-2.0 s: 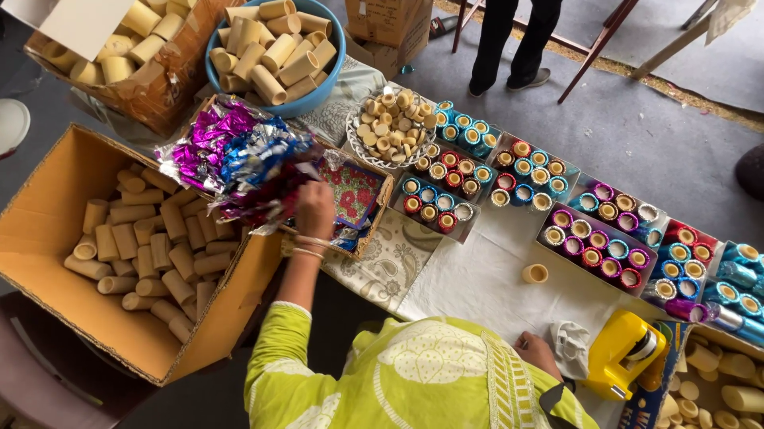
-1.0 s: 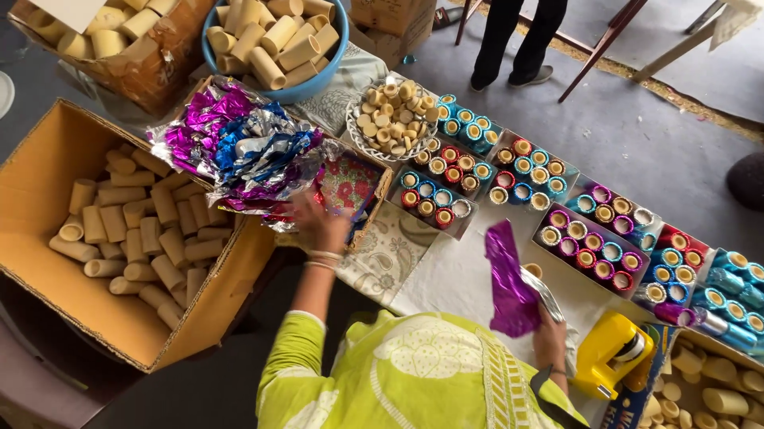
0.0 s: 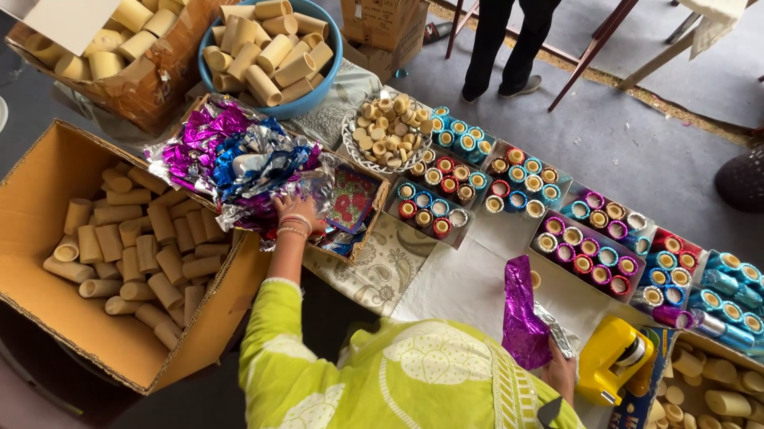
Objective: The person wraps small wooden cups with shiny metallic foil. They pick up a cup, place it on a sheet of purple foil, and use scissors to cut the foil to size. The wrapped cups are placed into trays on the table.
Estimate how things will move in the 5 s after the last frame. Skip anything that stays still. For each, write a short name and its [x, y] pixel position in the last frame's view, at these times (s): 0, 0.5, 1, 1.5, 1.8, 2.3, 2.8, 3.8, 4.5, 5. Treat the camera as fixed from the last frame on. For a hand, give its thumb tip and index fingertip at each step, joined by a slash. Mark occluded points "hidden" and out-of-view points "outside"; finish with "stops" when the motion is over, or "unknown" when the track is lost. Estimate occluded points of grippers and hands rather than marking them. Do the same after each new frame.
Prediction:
purple foil sheet: [524, 315] [518, 315] [521, 319] [523, 328] [519, 320] [512, 318] [508, 326] [523, 330] [513, 318] [512, 309]
smooth pale stone: [248, 163] [248, 163] [248, 163] [248, 163] [248, 163] [248, 163] [249, 163] [272, 162] [295, 170] [303, 187]
bunch of multicolored foil scraps: [247, 164] [242, 161] [242, 162] [234, 161] [242, 159] [241, 163] [266, 163] stops
left hand: [328, 219]/[306, 194] [298, 208]/[298, 210] [316, 205]/[302, 192] [314, 196]/[294, 190] [318, 167]/[299, 157] [310, 202]/[289, 184] [270, 158]/[263, 162] [272, 177]/[246, 160] [295, 183]/[278, 155] [432, 219]/[433, 188]
right hand: [553, 338]/[549, 342] [547, 335]/[544, 335] [549, 342]/[552, 352] [548, 354]/[545, 356] [544, 349]/[540, 342] [540, 346]/[536, 343] [534, 350]/[533, 344] [551, 344]/[551, 335] [540, 329]/[534, 324] [540, 312]/[538, 303]

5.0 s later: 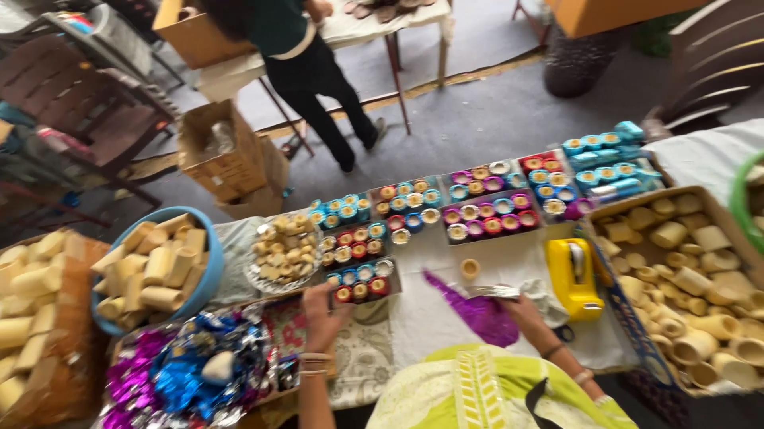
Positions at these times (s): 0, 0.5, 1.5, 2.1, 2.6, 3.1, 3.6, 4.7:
purple foil sheet: [480, 312] [495, 309] [503, 268] [479, 256] [479, 259] [481, 265] [492, 283] [452, 276]
left hand: [352, 306]/[331, 285] [457, 284]/[453, 274] [465, 270]/[467, 271] [448, 269]/[450, 268] [445, 275]/[447, 275] [458, 272]/[455, 269] [461, 283]/[464, 284] [410, 272]/[418, 277]
right hand: [498, 297]/[493, 290] [503, 282]/[501, 272] [530, 221]/[528, 222] [494, 273]/[486, 254] [513, 257]/[509, 250] [511, 267]/[506, 259] [520, 253]/[519, 250] [489, 291]/[481, 282]

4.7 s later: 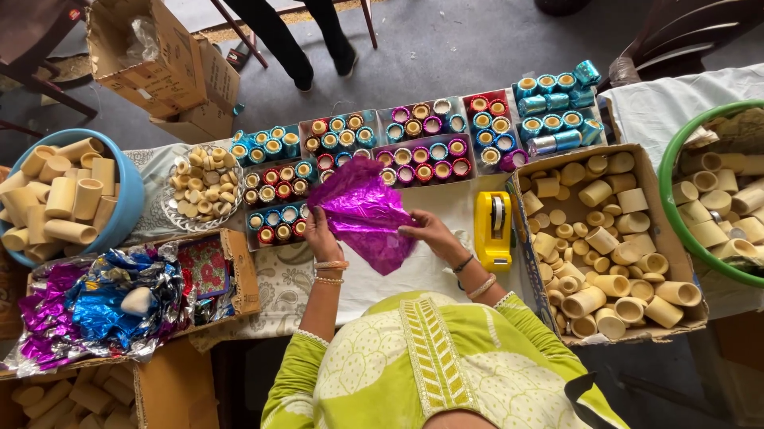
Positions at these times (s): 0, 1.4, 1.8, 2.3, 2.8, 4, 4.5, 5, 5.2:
purple foil sheet: [365, 213] [408, 238] [405, 235] [401, 240] [394, 238] [370, 247] [382, 252] [388, 255] [391, 254]
left hand: [319, 207]/[329, 212] [357, 225]/[350, 213] [355, 228]/[356, 215] [351, 225]/[353, 214] [344, 226]/[340, 226] [352, 223]/[350, 218] [368, 230]/[364, 212] [361, 228]/[358, 224] [355, 228]/[354, 223]
right hand: [401, 230]/[397, 220] [453, 199]/[454, 190] [454, 206]/[446, 196] [449, 211]/[445, 201] [450, 220]/[450, 220] [389, 238]/[381, 232] [400, 235]/[395, 230] [409, 235]/[403, 228] [415, 233]/[410, 229]

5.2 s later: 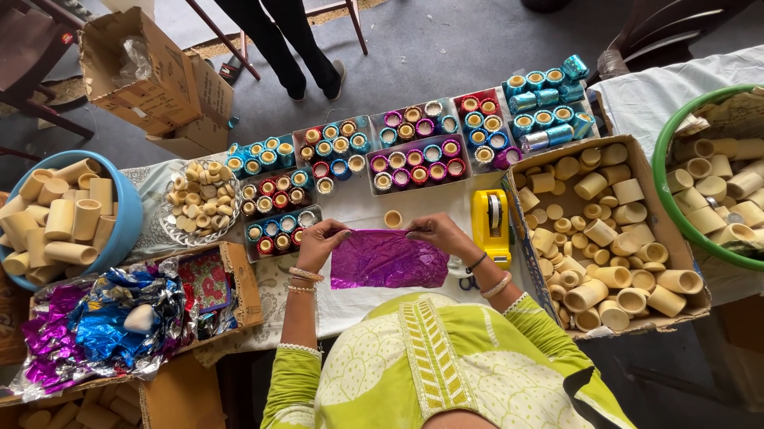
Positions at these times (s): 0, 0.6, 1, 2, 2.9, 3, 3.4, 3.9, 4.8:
purple foil sheet: [387, 259] [388, 253] [390, 258] [386, 255] [348, 259] [346, 259] [340, 258] [335, 260] [335, 266]
crumpled white cloth: [452, 258] [452, 258] [452, 258] hidden hidden hidden [445, 242] [451, 206] [455, 209]
left hand: [349, 235]/[349, 230] [403, 242]/[395, 222] [392, 243]/[386, 238] [385, 242]/[384, 235] [355, 243]/[356, 239] [354, 244]/[355, 240] [351, 244]/[352, 241] [346, 245]/[345, 242] [340, 245]/[346, 241]
right hand: [410, 237]/[404, 233] [407, 240]/[404, 234] [426, 236]/[419, 214] [426, 234]/[423, 222] [405, 244]/[406, 242] [405, 246]/[405, 243] [448, 259]/[459, 236] [458, 231]/[468, 213] [471, 292]/[476, 273]

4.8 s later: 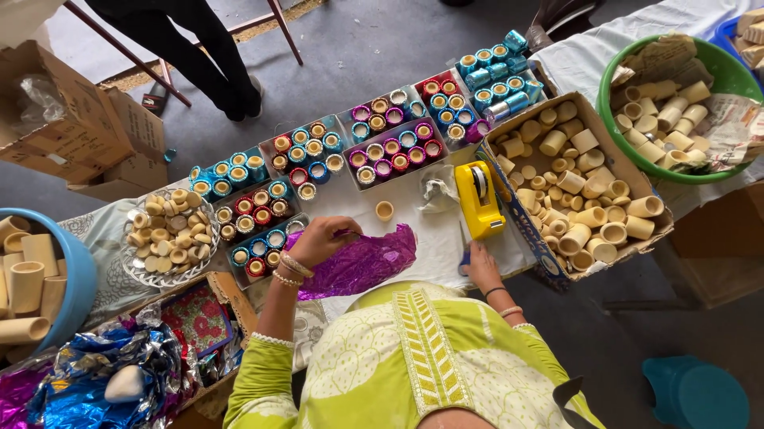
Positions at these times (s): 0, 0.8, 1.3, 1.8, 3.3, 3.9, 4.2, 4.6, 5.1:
purple foil sheet: [355, 261] [340, 239] [345, 255] [369, 248] [376, 240] [371, 241] [374, 243] stops
blue-handled scissors: [466, 250] [457, 243] [462, 254] [427, 238] [433, 302] [429, 296] stops
left hand: [355, 239]/[360, 233] [375, 254]/[376, 250] [372, 256]/[379, 250] [392, 236]/[395, 239] [407, 283]/[406, 272] [406, 280]/[404, 277] [408, 287]/[409, 280] [413, 292]/[413, 282] [414, 292]/[414, 284]
right hand: [470, 263]/[471, 244] [453, 264]/[448, 233] [455, 281]/[452, 250] [415, 254]/[418, 239] [429, 317]/[433, 313] [425, 308]/[428, 309] stops

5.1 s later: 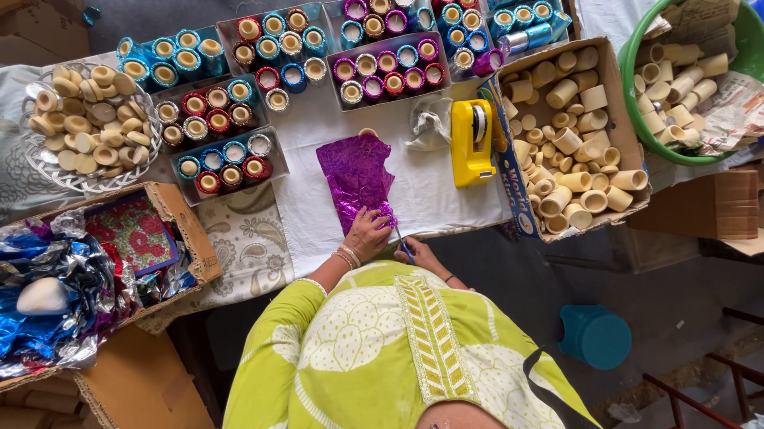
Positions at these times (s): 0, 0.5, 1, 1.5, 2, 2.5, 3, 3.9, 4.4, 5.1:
purple foil sheet: [357, 182] [359, 185] [360, 187] [359, 185] [364, 187] [372, 195] stops
left hand: [388, 238]/[389, 229] [388, 241]/[390, 233] [390, 241]/[390, 234] [390, 240]/[391, 234] [393, 245]/[394, 237] [394, 239]/[393, 233] [392, 233]/[390, 197] stops

